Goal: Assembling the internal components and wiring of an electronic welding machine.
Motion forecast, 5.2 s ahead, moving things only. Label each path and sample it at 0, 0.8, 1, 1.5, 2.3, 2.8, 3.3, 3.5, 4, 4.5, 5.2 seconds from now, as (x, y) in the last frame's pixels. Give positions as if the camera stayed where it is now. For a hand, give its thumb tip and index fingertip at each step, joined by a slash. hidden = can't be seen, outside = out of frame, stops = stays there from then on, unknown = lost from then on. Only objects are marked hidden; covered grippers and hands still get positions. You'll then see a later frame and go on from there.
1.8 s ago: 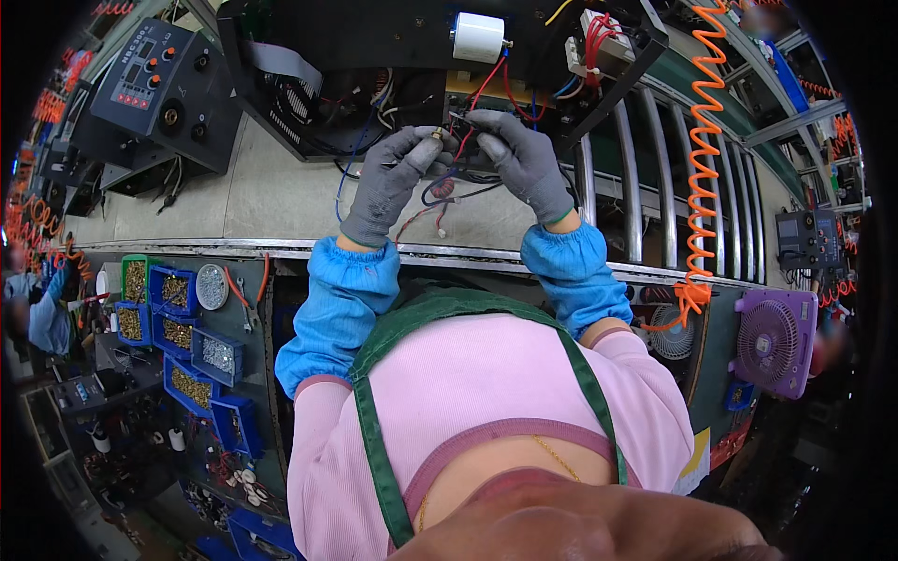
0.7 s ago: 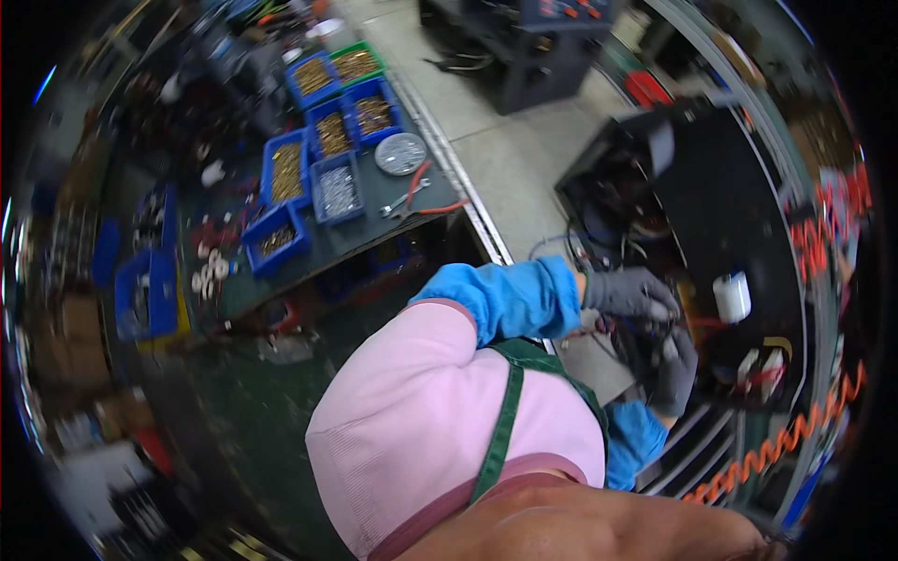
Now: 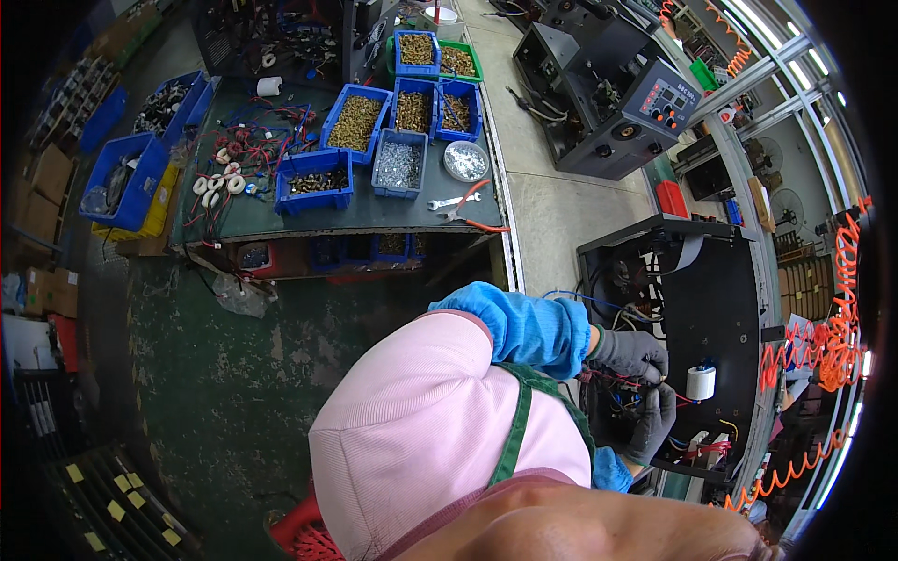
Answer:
small brass bolt with washers: (655, 384) (636, 376) (643, 379) hidden hidden hidden hidden (683, 392) (689, 396) (682, 373) (677, 375)
red wire with ring terminal: hidden hidden hidden hidden hidden hidden hidden hidden (673, 395) (662, 378) (662, 383)
left hand: (654, 381)/(659, 377) (626, 381)/(634, 371) (632, 385)/(643, 373) (655, 324)/(659, 327) (309, 13)/(305, 5) (298, 5)/outside outside outside (696, 258)/(702, 263) (672, 363)/(679, 359) (668, 366)/(677, 359)
right hand: (655, 389)/(653, 385) (634, 384)/(640, 373) (637, 394)/(647, 380) (670, 386)/(672, 382) (750, 346)/(749, 343) (742, 216)/(738, 212) (686, 380)/(693, 380) (677, 394)/(684, 393) (685, 401)/(688, 397) (676, 379)/(688, 376) (671, 382)/(684, 377)

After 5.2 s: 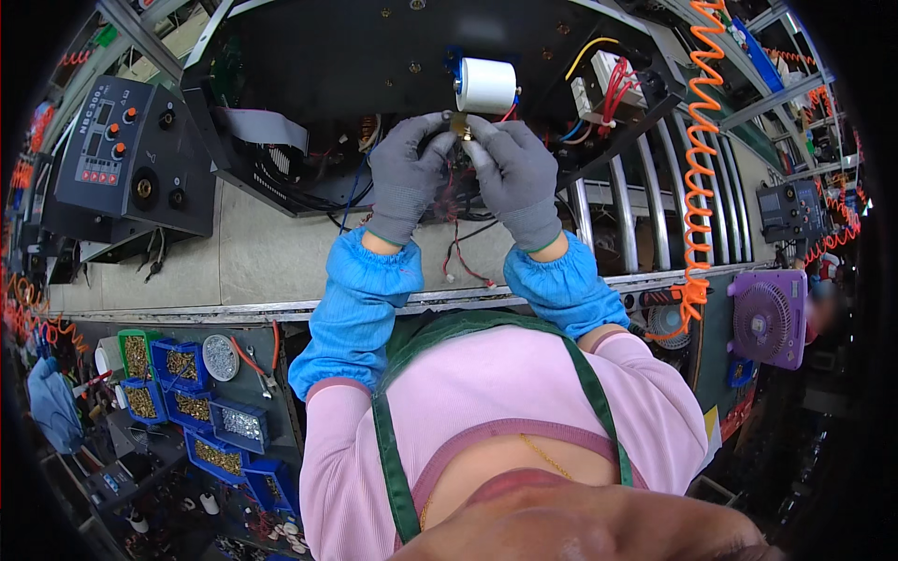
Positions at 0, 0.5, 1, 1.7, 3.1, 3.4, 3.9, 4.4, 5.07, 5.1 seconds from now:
small brass bolt with washers: (466, 135) (488, 133) (507, 139) (488, 152) (461, 135) (458, 140) (466, 126) (460, 127) (434, 94) (435, 90)
thick blue wire with ring terminal: hidden (427, 176) (429, 204) (452, 174) hidden hidden (475, 173) (466, 164) (453, 153) (453, 154)
red wire with ring terminal: (475, 171) (483, 167) (484, 174) (483, 189) hidden hidden hidden hidden (461, 154) (461, 153)
left hand: (449, 134)/(443, 114) (403, 122)/(393, 109) (418, 153)/(422, 139) (414, 135)/(404, 117) (455, 157)/(454, 135) (453, 157)/(451, 134) (462, 165)/(452, 128) (452, 148)/(452, 126) (422, 95)/(434, 88) (421, 89)/(433, 84)
right hand: (475, 144)/(473, 121) (493, 143)/(494, 120) (516, 148)/(513, 127) (490, 162)/(491, 139) (465, 145)/(481, 117) (460, 152)/(474, 127) (470, 136)/(479, 129) (462, 137)/(471, 132) (497, 119)/(502, 95) (517, 108)/(526, 84)

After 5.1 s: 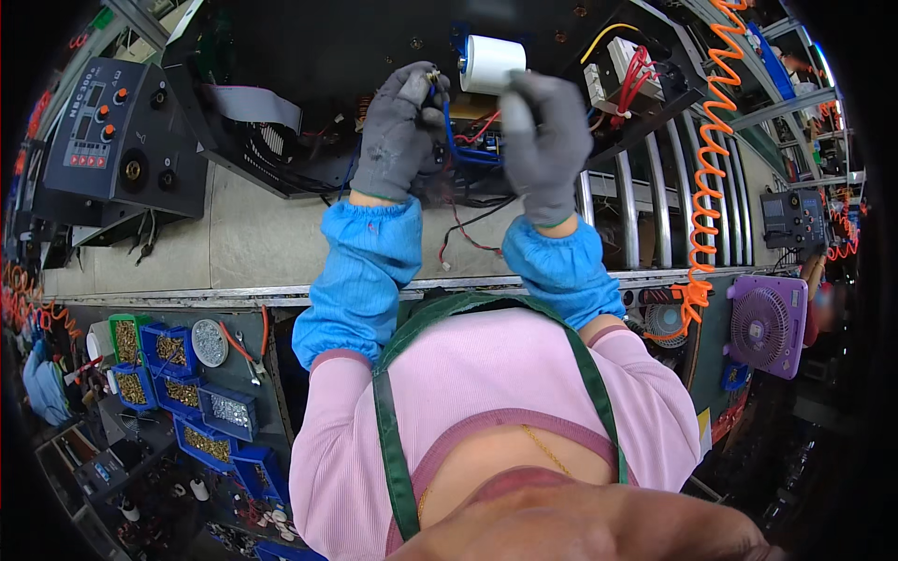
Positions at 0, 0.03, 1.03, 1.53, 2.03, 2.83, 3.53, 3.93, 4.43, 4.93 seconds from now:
small brass bolt with washers: (432, 74) (434, 70) (453, 63) (456, 64) (458, 64) (456, 64) (456, 64) (454, 63) (449, 62) hidden
left hand: (420, 76)/(433, 69) (419, 69)/(432, 64) (442, 64)/(446, 57) (446, 64)/(450, 55) (448, 57)/(434, 42) (445, 56)/(424, 36) (445, 60)/(433, 41) (444, 61)/(433, 43) (439, 64)/(425, 47) (419, 67)/(413, 54)
right hand: (500, 103)/(506, 78) (522, 92)/(532, 67) (509, 84)/(519, 55) stops

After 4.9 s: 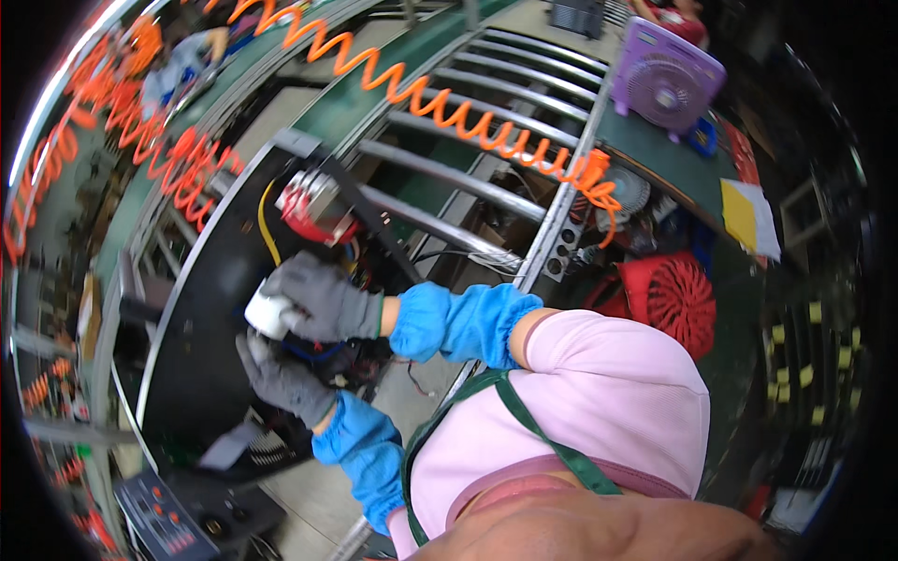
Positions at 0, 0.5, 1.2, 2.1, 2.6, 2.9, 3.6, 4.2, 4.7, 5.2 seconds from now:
left hand: (258, 341)/(252, 331) (258, 331)/(241, 322) (247, 335)/(240, 322) (254, 332)/(241, 326) (248, 335)/(241, 326) (247, 335)/(245, 326) (262, 326)/(252, 315) (262, 322)/(257, 313) (341, 350)/(325, 347) (391, 502)/(379, 501)
right hand: (288, 316)/(271, 293) (288, 314)/(270, 290) (288, 317)/(269, 293) (289, 313)/(270, 290) (289, 315)/(270, 290) (289, 314)/(270, 290) (294, 302)/(279, 280) (347, 298)/(330, 285) (318, 322)/(324, 319) (407, 379)/(399, 378)

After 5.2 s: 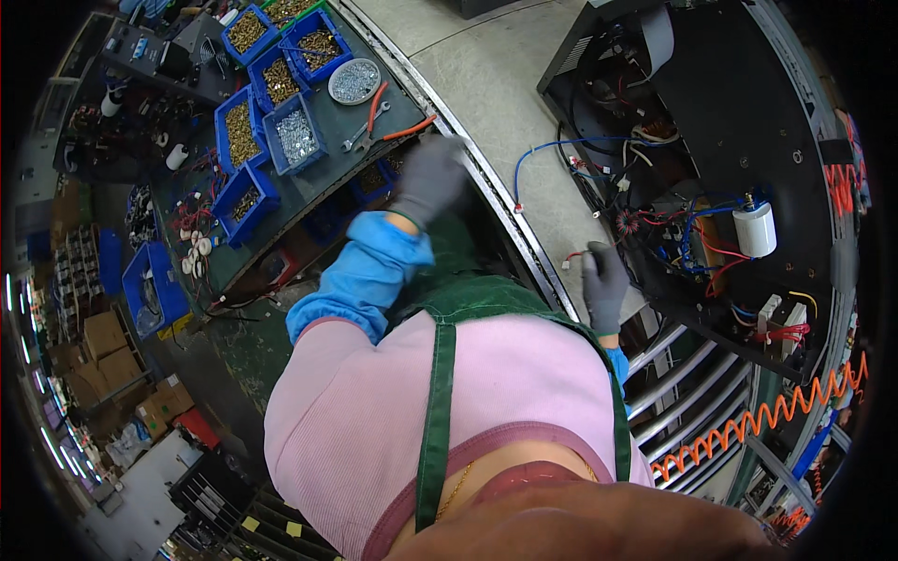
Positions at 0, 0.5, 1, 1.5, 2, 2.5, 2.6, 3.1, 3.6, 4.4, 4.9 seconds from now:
silver open-end wrench: (365, 128) (372, 119) (427, 161) (503, 226) (622, 396) (656, 355) (663, 338) (669, 306) (772, 266) (755, 206) (789, 201)
orange-handled pliers: (380, 132) (380, 132) (415, 155) (518, 390) (573, 534) stops
left hand: (459, 157)/(463, 143) (365, 138)/(361, 127) (357, 124)/(347, 121) (506, 194)/(500, 191) (591, 366)/(586, 354) (640, 322)/(624, 329) (648, 297)/(624, 311) (626, 270)/(634, 269) (719, 197)/(729, 194) (720, 209)/(724, 210) (720, 214)/(725, 210)
right hand: (595, 254)/(599, 245) (424, 152)/(418, 136) (437, 188)/(445, 181) (508, 403)/(510, 406) (601, 515)/(605, 516) (655, 330)/(643, 314) (660, 318)/(651, 300) (667, 312)/(655, 289) (755, 276)/(756, 271) (724, 216)/(729, 225) (801, 194)/(791, 213)

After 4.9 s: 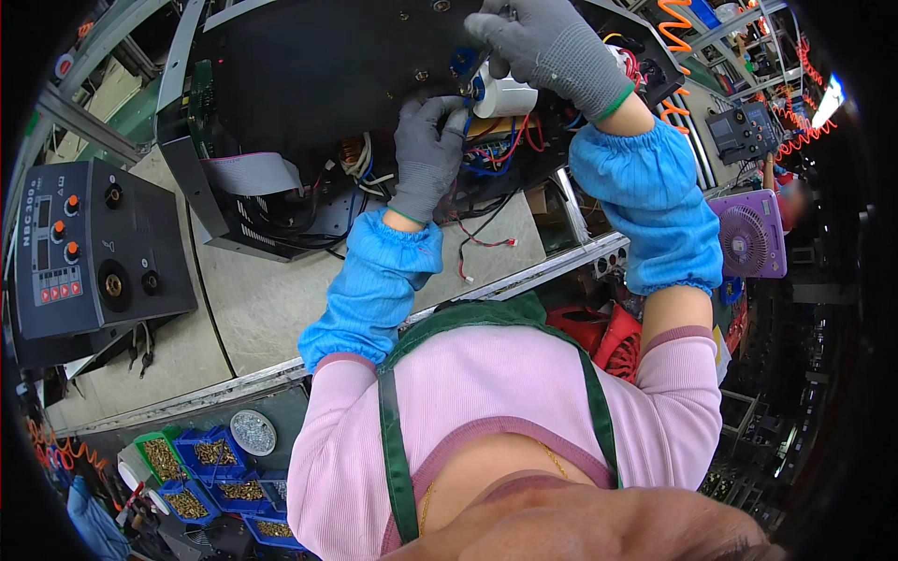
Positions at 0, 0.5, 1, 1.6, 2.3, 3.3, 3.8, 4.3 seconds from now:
silver open-end wrench: (492, 56) (484, 136) (505, 58) (512, 70) (485, 156) (503, 68) stops
left hand: (462, 115)/(457, 104) (467, 113)/(464, 103) (468, 112)/(463, 104) (467, 110)/(460, 103) (460, 119)/(461, 106) (480, 124)/(466, 115) (479, 126)/(463, 124) (463, 131)/(451, 120)
right hand: (482, 17)/(496, 37) (471, 161)/(473, 161) (483, 31)/(499, 71) (487, 44)/(491, 81) (474, 176)/(470, 158) (474, 43)/(484, 63) (497, 45)/(502, 87) (459, 88)/(471, 97)

